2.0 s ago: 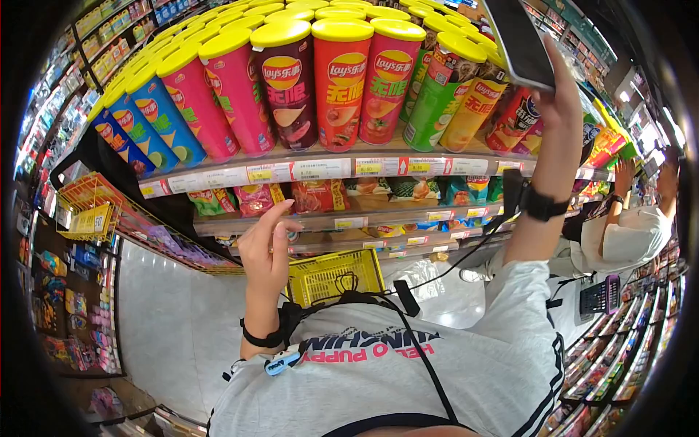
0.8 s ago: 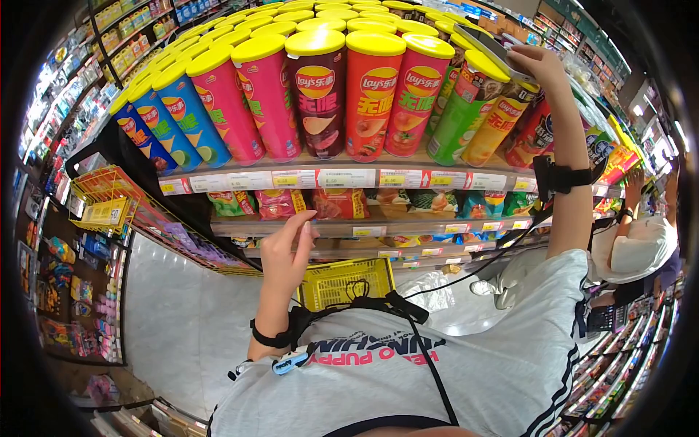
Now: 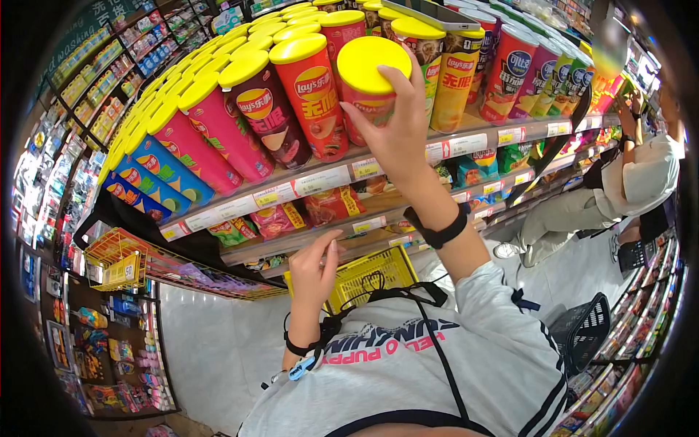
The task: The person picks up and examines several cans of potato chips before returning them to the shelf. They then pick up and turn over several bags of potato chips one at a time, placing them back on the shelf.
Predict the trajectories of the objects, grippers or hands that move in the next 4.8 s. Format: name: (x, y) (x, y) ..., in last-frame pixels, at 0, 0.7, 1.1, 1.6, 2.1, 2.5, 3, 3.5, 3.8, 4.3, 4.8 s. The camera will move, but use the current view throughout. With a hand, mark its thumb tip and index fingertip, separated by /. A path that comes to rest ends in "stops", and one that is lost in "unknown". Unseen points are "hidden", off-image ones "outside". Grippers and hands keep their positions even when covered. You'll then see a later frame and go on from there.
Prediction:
pinkish-red Lay's chip can: (371, 90) (532, 147) (440, 76) (363, 82) (358, 76) stops
orange-red Lay's chip can: (313, 98) (313, 98) (313, 98) (313, 98) (313, 98) (313, 98) (312, 94) (291, 138) (228, 187) (243, 204) (266, 159)
left hand: (331, 244)/(336, 233) (352, 242)/(357, 234) (342, 254)/(345, 246) (319, 267)/(321, 259) (329, 259)/(333, 250) (317, 237)/(317, 216) (329, 85)/(293, 51) (329, 148)/(264, 150) (184, 235)/(148, 229) (174, 222)/(202, 162) (307, 168)/(173, 197)
right hand: (350, 106)/(384, 67) (582, 144)/(566, 112) (411, 127)/(503, 73) (347, 80)/(381, 38) (341, 100)/(382, 58) (348, 129)/(376, 97) (356, 136)/(356, 103) (361, 137)/(359, 108) (360, 136)/(360, 107) (358, 140)/(351, 110) (353, 140)/(346, 114)

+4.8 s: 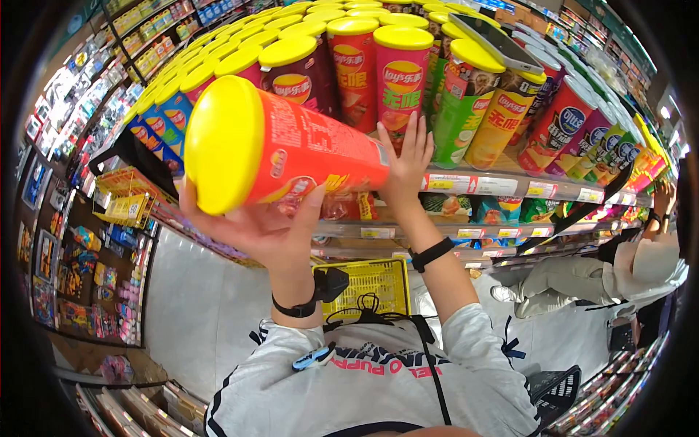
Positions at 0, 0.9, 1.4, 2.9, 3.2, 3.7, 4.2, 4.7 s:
orange-red Lay's chip can: (286, 151) (352, 101) stops
dark maroon Lay's chip can: (295, 76) (295, 76) (295, 76) (213, 215) (200, 195) (223, 136) (291, 103) (301, 99)
left hand: (317, 180)/(178, 175) (376, 117)/(341, 77) (352, 84)/(342, 50) (160, 237)/(163, 202) (147, 224)/(154, 179) (247, 179)/(152, 165) (306, 114)/(271, 74) (305, 97)/(276, 55)
right hand: (382, 152)/(383, 124) (387, 153)/(404, 122) (387, 152)/(402, 121) (372, 151)/(374, 125) stops

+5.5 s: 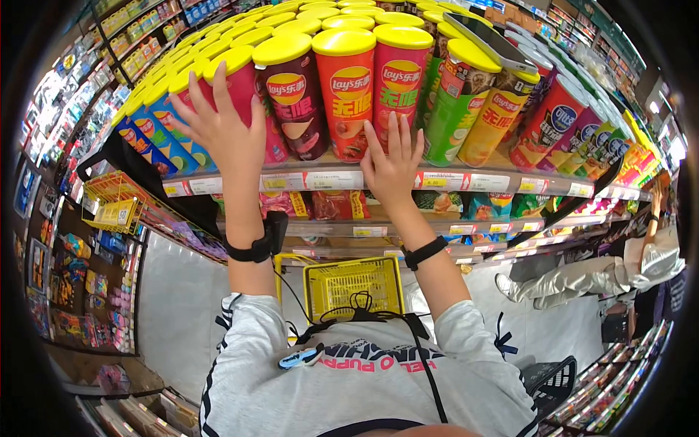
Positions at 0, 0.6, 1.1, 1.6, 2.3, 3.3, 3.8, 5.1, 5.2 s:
bright pink Lay's chip can: (245, 98) (242, 136) (196, 191) (170, 162) (247, 105) stops
bright pink Lay's chip can: (193, 98) (193, 98) (193, 98) (193, 98) (193, 98) (203, 114) (158, 190) (204, 113) (203, 115)
left hand: (255, 96)/(226, 64) (268, 160)/(216, 158) (160, 240)/(154, 214) (177, 183)/(104, 207) (248, 113)/(210, 76) (213, 112)/(179, 90) (144, 210)/(107, 242) (215, 118)/(175, 91) (216, 118)/(177, 90)

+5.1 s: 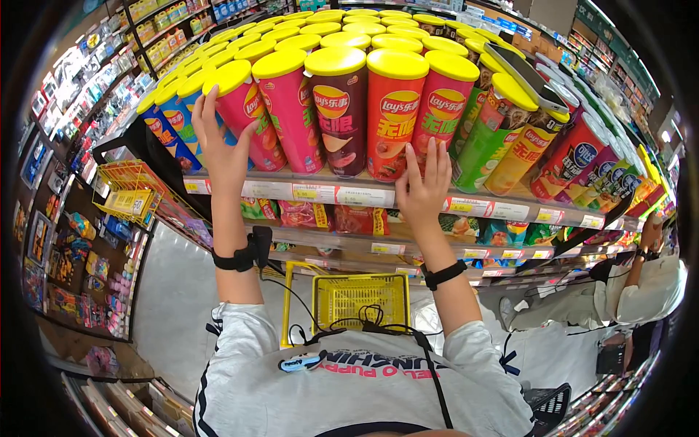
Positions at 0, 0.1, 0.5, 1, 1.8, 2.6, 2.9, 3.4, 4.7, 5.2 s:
light blue Lay's chip can: (197, 101) (197, 101) (197, 101) (203, 129) (171, 212) (160, 201) (180, 148) (209, 120) stops
light blue Lay's chip can: (179, 120) (179, 120) (179, 120) (179, 120) (179, 120) (179, 120) (179, 120) (179, 120) (168, 143) (139, 211)
left hand: (257, 121)/(217, 87) (257, 121)/(220, 86) (242, 108)/(216, 77) (205, 116)/(178, 99) (117, 266)/(99, 243) (182, 210)/(124, 249) (202, 157)/(142, 171) (214, 111)/(175, 95) (176, 128)/(146, 127) (121, 243)/(107, 264)

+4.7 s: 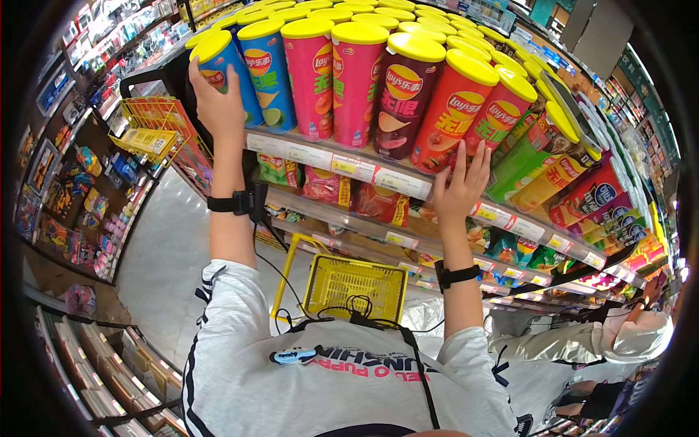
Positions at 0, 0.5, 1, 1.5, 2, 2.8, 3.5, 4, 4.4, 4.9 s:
light blue Lay's chip can: (229, 76) (184, 138) (232, 169) (180, 96) (229, 67) (239, 75) stops
dark blue Lay's chip can: (215, 63) (215, 63) (215, 63) (215, 63) (211, 62) (207, 61) (191, 85) (153, 155) (150, 139) (197, 73)
left hand: (232, 68)/(199, 60) (147, 172)/(121, 193) (170, 188)/(185, 159) (175, 102)/(121, 126) (235, 58)/(198, 43) (222, 53)/(213, 36) (192, 81)/(152, 84) (129, 158)/(133, 129) (121, 152)/(89, 184) (201, 63)/(161, 56)

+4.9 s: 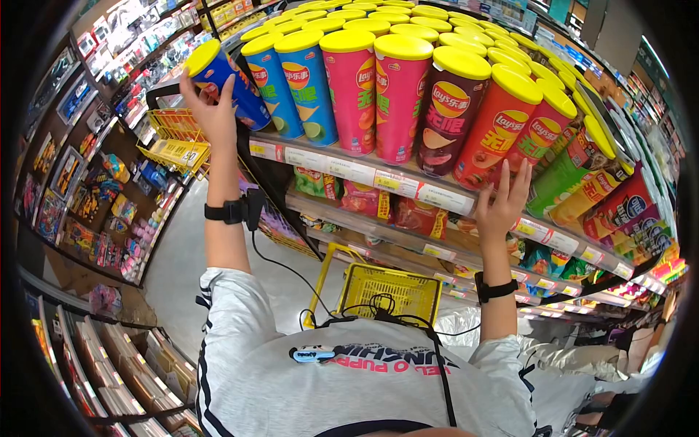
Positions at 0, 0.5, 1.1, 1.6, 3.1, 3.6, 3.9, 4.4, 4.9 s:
dark blue Lay's chip can: (229, 86) (246, 87) (246, 97) stops
red chip bag with yellow stripe: (421, 219) (421, 219) (421, 219) (421, 219) (421, 219) (421, 219) (421, 219) (422, 213) (438, 227)
left hand: (235, 76)/(190, 69) (250, 72)/(217, 54) (355, 307)/(361, 287) (333, 355)/(330, 354) (369, 404)/(366, 400) (374, 399)/(357, 400) (359, 362)/(350, 366) (412, 223)/(401, 195) (424, 239)/(411, 208)
right hand: (494, 184)/(506, 160) (494, 183)/(506, 159) (494, 190)/(503, 166) (371, 314)/(373, 310) (401, 348)/(399, 342) (412, 336)/(418, 329) (413, 315)/(412, 306) (436, 226)/(441, 217) (448, 246)/(456, 234)

